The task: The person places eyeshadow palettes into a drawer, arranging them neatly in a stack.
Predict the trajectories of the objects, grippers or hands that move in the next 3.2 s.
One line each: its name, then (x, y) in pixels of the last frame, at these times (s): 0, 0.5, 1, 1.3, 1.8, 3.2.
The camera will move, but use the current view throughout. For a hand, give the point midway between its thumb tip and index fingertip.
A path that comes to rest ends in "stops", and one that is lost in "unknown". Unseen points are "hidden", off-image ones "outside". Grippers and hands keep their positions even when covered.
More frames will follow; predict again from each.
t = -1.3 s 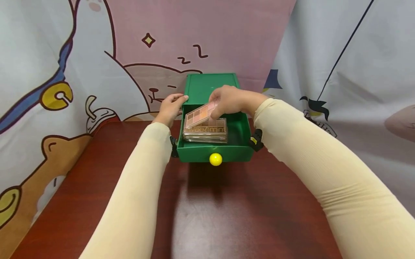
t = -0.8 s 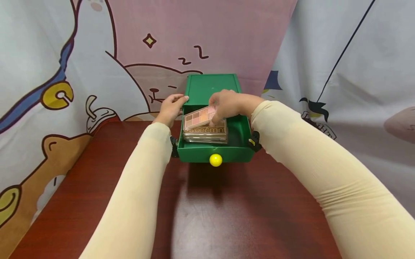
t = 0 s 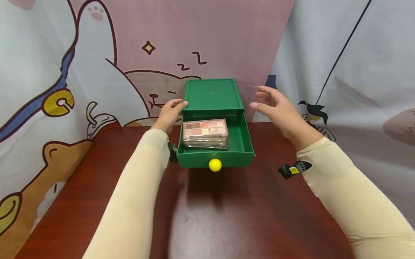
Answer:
green drawer with yellow knob: (215, 149) (215, 149) (215, 149) (215, 149) (216, 148) (214, 121)
right hand: (259, 95) (258, 161) (225, 177) (216, 167) (216, 162) (215, 121)

